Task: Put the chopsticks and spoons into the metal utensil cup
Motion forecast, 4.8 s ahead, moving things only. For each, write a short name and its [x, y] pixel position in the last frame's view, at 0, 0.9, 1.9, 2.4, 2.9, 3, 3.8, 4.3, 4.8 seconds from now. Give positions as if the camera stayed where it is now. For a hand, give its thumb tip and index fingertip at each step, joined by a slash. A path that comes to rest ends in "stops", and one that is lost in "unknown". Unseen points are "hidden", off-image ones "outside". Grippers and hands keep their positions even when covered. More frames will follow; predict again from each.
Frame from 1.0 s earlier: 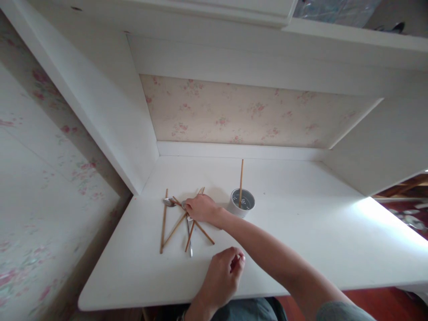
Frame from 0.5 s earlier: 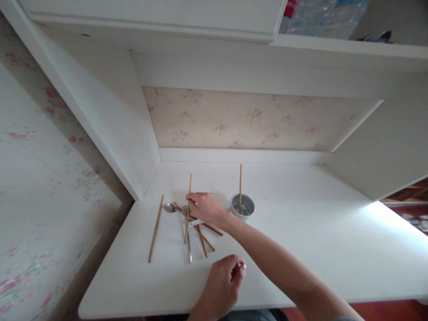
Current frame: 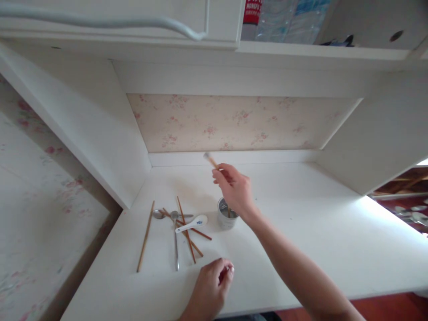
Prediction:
wooden chopstick: [217, 168] [237, 183] [236, 183] [230, 190] [230, 191] [231, 191] [228, 192] stops
left hand: [232, 267]/[235, 274] [235, 265]/[236, 273] [233, 265]/[236, 272] [233, 266]/[236, 271] [234, 265]/[237, 270] [234, 265]/[237, 270] [235, 266]/[238, 270] [162, 230]/[161, 229] [148, 233]/[143, 239]
right hand: [217, 172]/[214, 169] [237, 189]/[235, 188] [236, 187]/[236, 174] [231, 191]/[229, 192] [231, 193]/[229, 193] [232, 192]/[230, 193] [231, 194]/[228, 195] [242, 200]/[236, 198] [248, 206]/[241, 204]

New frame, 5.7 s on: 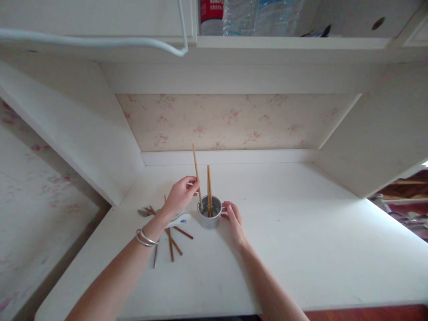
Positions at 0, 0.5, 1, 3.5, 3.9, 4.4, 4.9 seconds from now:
metal utensil cup: [210, 212] [212, 212] [211, 212] [206, 221] [209, 219] [213, 215] [214, 214]
wooden chopstick: [198, 177] [209, 189] [207, 189] hidden hidden hidden hidden
wooden chopstick: [169, 234] [169, 234] [169, 234] [186, 179] [232, 176] [221, 193] hidden
left hand: [201, 182]/[201, 183] [208, 196]/[208, 194] [208, 192]/[208, 193] [215, 227]/[211, 210] unknown
right hand: [229, 207]/[223, 205] [229, 206]/[222, 204] [226, 207]/[220, 206] [181, 179]/[186, 172] [228, 175]/[229, 174] [220, 193]/[219, 193] [216, 218]/[222, 198]

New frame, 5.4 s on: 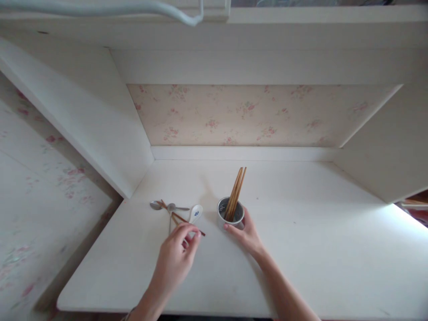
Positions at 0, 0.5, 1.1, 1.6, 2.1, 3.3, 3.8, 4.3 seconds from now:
wooden chopstick: [184, 220] [185, 222] [191, 209] [197, 206] [209, 168] hidden hidden hidden
wooden chopstick: [175, 220] [175, 220] [175, 220] [175, 220] [175, 220] [175, 220] [175, 220] [171, 230]
left hand: [199, 234]/[199, 231] [190, 216]/[183, 230] [192, 206]/[193, 215] [201, 204]/[201, 213] [220, 178]/[215, 172] [238, 227]/[228, 201] unknown
right hand: [225, 225]/[233, 202] [226, 225]/[233, 203] [227, 225]/[234, 202] [227, 225]/[234, 203] [226, 226]/[234, 202] [230, 231]/[235, 205] [179, 228]/[179, 226] [170, 226]/[172, 222]

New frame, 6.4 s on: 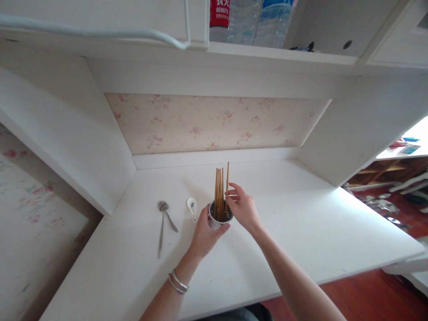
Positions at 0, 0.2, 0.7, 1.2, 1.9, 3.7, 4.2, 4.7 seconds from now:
long thin metal spoon: [162, 231] [162, 231] [162, 231] [162, 231] [172, 208] [209, 198] stops
metal spoon: [168, 217] [168, 217] [168, 217] [168, 217] [168, 217] [168, 217] [163, 222] [208, 191]
left hand: [229, 225]/[218, 203] [229, 224]/[218, 203] [230, 223]/[221, 202] [170, 216]/[168, 217] [177, 200]/[173, 202] unknown
right hand: [228, 197]/[227, 185] [227, 202]/[224, 194] [220, 213]/[223, 195] [222, 216]/[224, 198] [222, 216]/[224, 199] [167, 219]/[170, 219] [156, 222]/[159, 220] [205, 192]/[205, 197]

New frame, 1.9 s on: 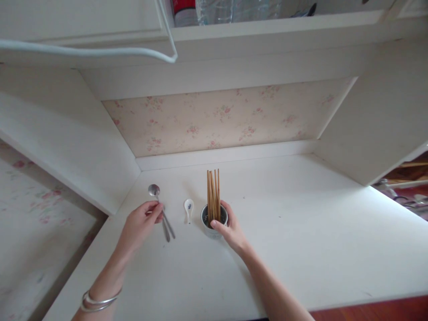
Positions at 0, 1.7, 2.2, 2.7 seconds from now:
metal utensil cup: [214, 220] hidden [209, 221] [201, 222]
long thin metal spoon: [163, 212] [200, 201] stops
metal spoon: [165, 226] [165, 226] [156, 225] [190, 197]
right hand: [212, 222]/[217, 202] [155, 224]/[160, 223] [149, 225]/[153, 223] [184, 199]/[187, 203]

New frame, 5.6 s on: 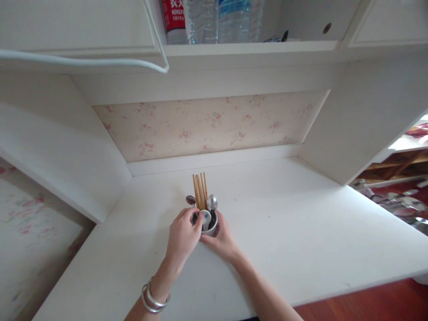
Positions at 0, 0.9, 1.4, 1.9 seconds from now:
metal utensil cup: [209, 224] [259, 186] stops
white ceramic spoon: [205, 218] [263, 181] stops
left hand: [202, 213]/[201, 214] [191, 221]/[188, 228] stops
right hand: [199, 238]/[208, 211] [252, 186]/[265, 181] [251, 189]/[263, 184] [256, 196]/[276, 187]

